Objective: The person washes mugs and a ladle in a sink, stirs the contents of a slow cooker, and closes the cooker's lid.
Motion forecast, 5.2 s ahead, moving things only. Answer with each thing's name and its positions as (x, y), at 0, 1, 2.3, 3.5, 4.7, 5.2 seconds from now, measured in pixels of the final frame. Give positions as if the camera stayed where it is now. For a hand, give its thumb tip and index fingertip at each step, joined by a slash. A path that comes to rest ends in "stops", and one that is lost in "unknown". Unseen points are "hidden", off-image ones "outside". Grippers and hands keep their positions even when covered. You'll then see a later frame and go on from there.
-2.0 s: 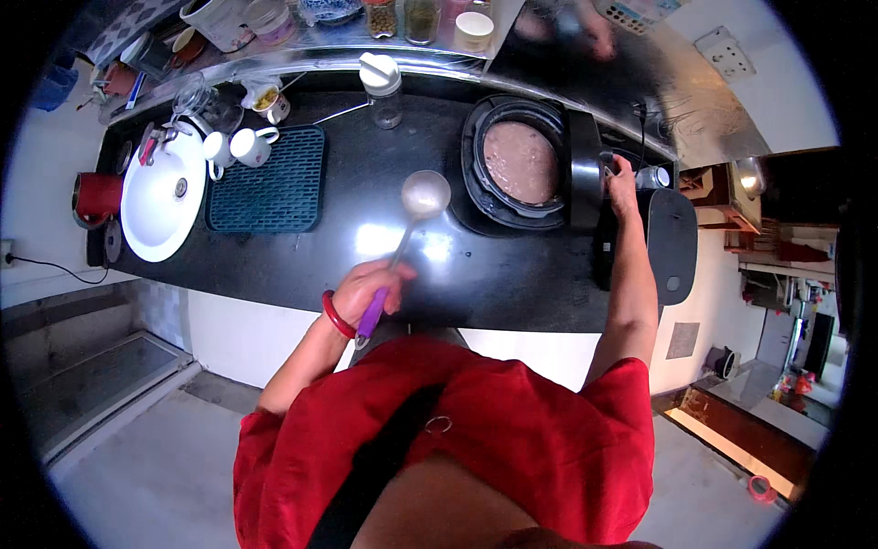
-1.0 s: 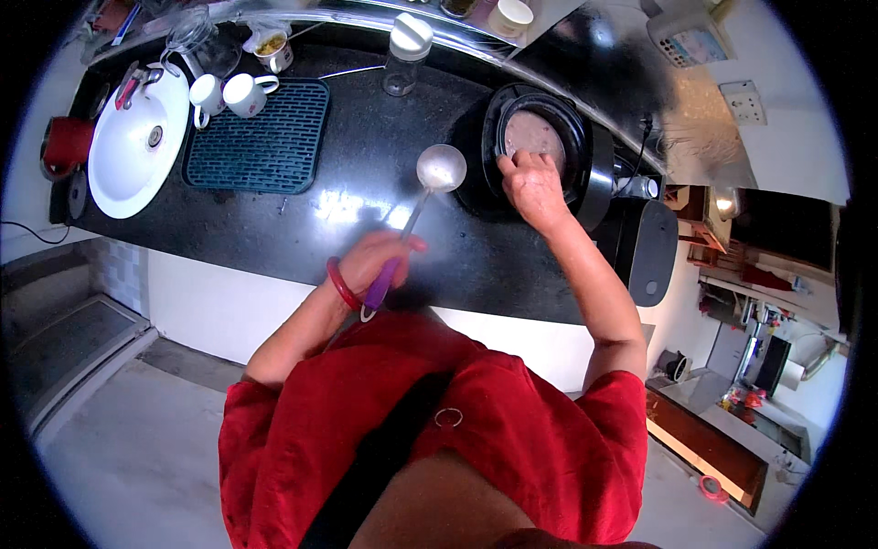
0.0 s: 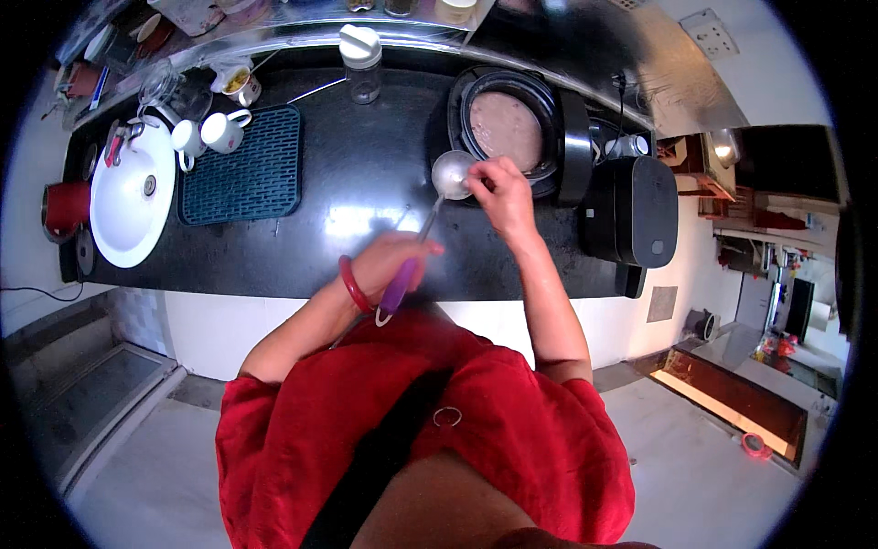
steel ladle with purple handle: (429, 224) (387, 222) (315, 216) (314, 206) (322, 203) (316, 207)
black cooker lid: (575, 145) (568, 147) (536, 132) (507, 120) (509, 120) (514, 118)
left hand: (421, 253)/(436, 255) (378, 253)/(397, 251) (309, 243)/(327, 241) (304, 232)/(324, 234) (309, 228)/(331, 230) (303, 234)/(324, 236)
right hand: (481, 176)/(484, 167) (599, 122)/(599, 117) (555, 66)/(589, 86) (554, 70)/(581, 92) (542, 60)/(572, 71) (525, 85)/(578, 73)

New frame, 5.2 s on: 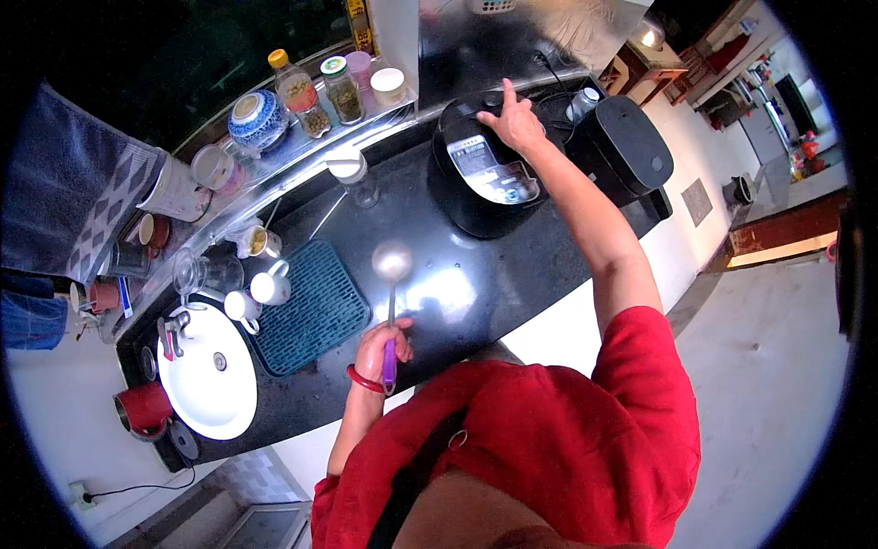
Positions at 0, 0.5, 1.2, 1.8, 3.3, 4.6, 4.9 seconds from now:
steel ladle with purple handle: (392, 305) (405, 302) (410, 294) (476, 287) (730, 178) (748, 120) (747, 110)
black cooker lid: (492, 148) (497, 148) (495, 152) (512, 158) hidden hidden hidden
left hand: (394, 330)/(410, 324) (407, 328)/(421, 322) (411, 316)/(425, 311) (464, 312)/(478, 315) (729, 179)/(728, 187) (748, 121)/(748, 126) (747, 110)/(747, 114)
right hand: (484, 118)/(512, 81) (491, 127)/(503, 83) (478, 139)/(481, 94) (545, 163)/(558, 146) (672, 352)/(670, 356) (726, 226)/(727, 230) (749, 176)/(748, 180)

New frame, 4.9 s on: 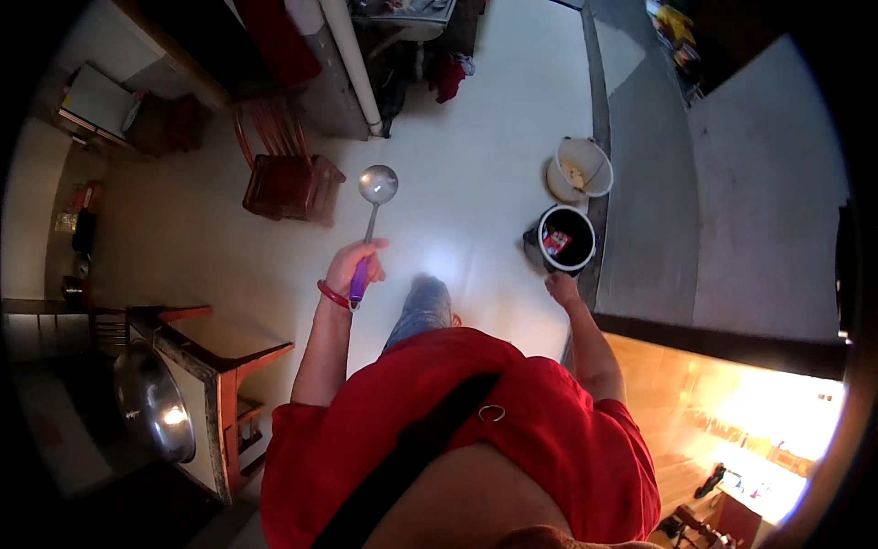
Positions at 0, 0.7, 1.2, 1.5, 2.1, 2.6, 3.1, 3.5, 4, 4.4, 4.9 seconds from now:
steel ladle with purple handle: (370, 229) (426, 32) (438, 8) (430, 10) outside outside outside outside outside outside outside
left hand: (369, 246)/(384, 246) (430, 36)/(435, 42) (444, 9)/(449, 14) (438, 9)/(441, 14) outside outside outside outside outside outside outside
right hand: (545, 281)/(548, 285) (579, 178)/(583, 185) (511, 0)/(517, 7) outside outside outside outside outside outside outside outside

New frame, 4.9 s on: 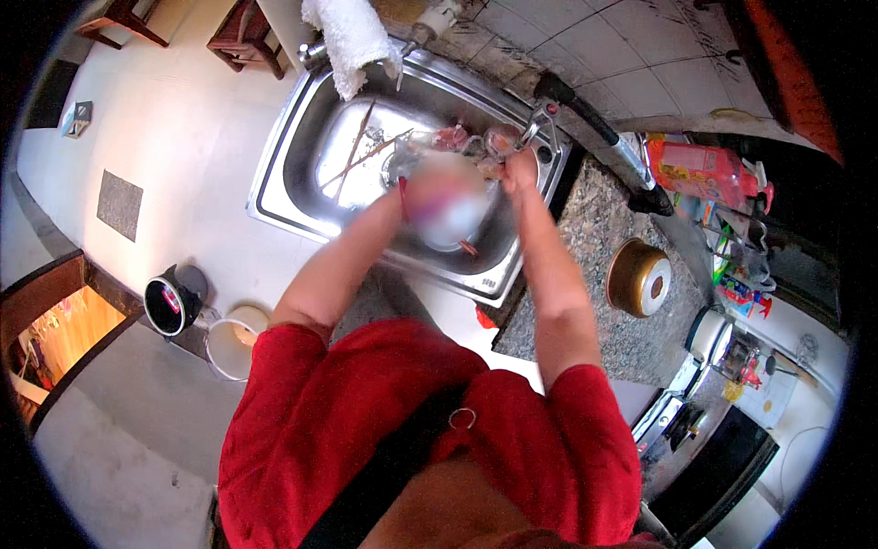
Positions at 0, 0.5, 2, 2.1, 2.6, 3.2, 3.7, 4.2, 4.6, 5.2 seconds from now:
steel ladle with purple handle: (475, 172) (484, 179) (479, 196) (493, 200) (508, 213) (494, 202) (487, 214) (488, 217) (500, 219) (498, 201)
left hand: (476, 197)/(480, 195) (486, 193)/(487, 198) (487, 221)/(475, 219) (488, 205)/(478, 215) (507, 140)/(505, 140) (500, 144)/(501, 143) (488, 149)/(493, 145) (483, 154)/(488, 148) (492, 154)/(483, 143) (485, 131)/(492, 134)
right hand: (495, 144)/(498, 142) (490, 153)/(485, 156) (487, 166)/(477, 169) (490, 171)/(482, 176) (492, 178)/(488, 186) (495, 152)/(501, 157) (491, 160)/(490, 161) (481, 177)/(478, 176) (486, 198)/(481, 199) (498, 163)/(492, 173)

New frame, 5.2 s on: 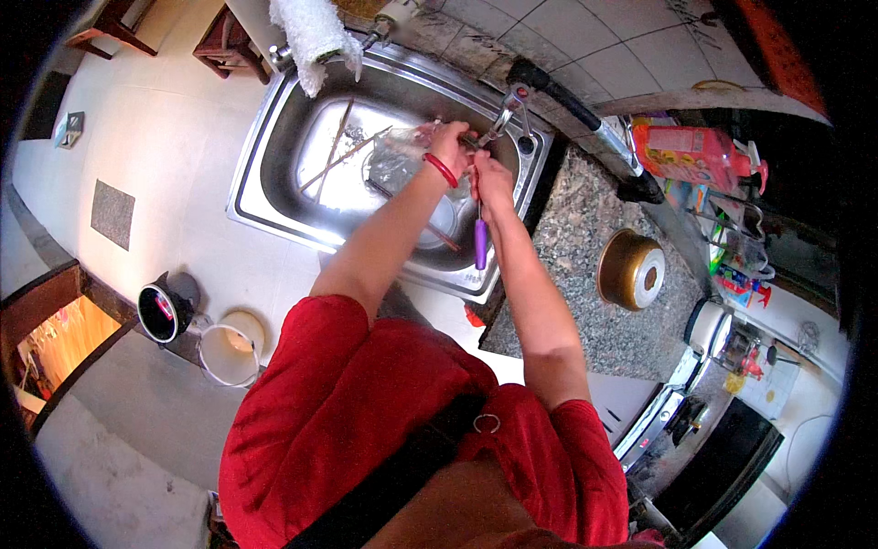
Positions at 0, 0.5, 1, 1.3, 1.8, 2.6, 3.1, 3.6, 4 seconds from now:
steel ladle with purple handle: (479, 195) (448, 190) (456, 177) (452, 149) (453, 165) (436, 159) (478, 156) (476, 143) (513, 168)
left hand: (463, 124)/(470, 127) (464, 142)/(468, 149) (472, 179)/(474, 184) (466, 148)/(469, 160) (458, 161)/(462, 169) (445, 164)/(443, 174) (486, 146)/(482, 156) (441, 150)/(437, 151) (502, 166)/(498, 173)
right hand: (476, 155)/(470, 166) (464, 155)/(462, 155) (474, 133)/(471, 140) (492, 129)/(485, 125) (508, 129)/(502, 127) (479, 133)/(473, 134) (497, 134)/(494, 138) (490, 138)/(491, 138) (514, 159)/(512, 158)

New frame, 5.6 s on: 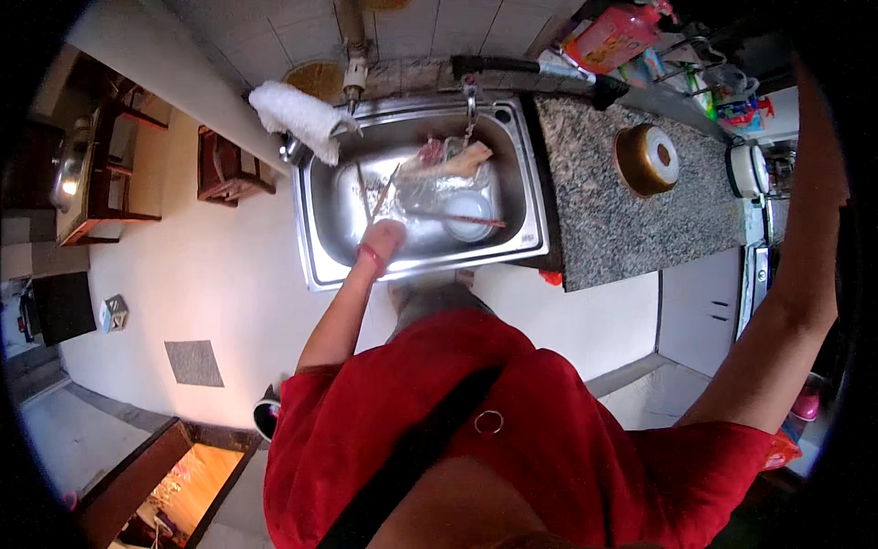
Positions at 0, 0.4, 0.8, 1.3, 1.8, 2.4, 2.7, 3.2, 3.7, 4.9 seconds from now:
pair of dark red-brown chopsticks: (456, 218) (456, 218) (456, 218) (441, 216) (387, 194) (410, 178) (433, 165) (447, 181) (438, 159) hidden
pair of light wooden chopsticks: (375, 195) (375, 195) (375, 195) (375, 195) (355, 200) (378, 187) (424, 172) (456, 194) (451, 173) hidden
left hand: (402, 230)/(402, 233) (389, 241)/(392, 243) (385, 244)/(386, 243) (375, 265)/(376, 264) (377, 230)/(370, 227) (398, 220)/(404, 226) (437, 205)/(444, 216) (470, 204)/(476, 219) (446, 155)/(460, 155) (440, 126)/(453, 133)

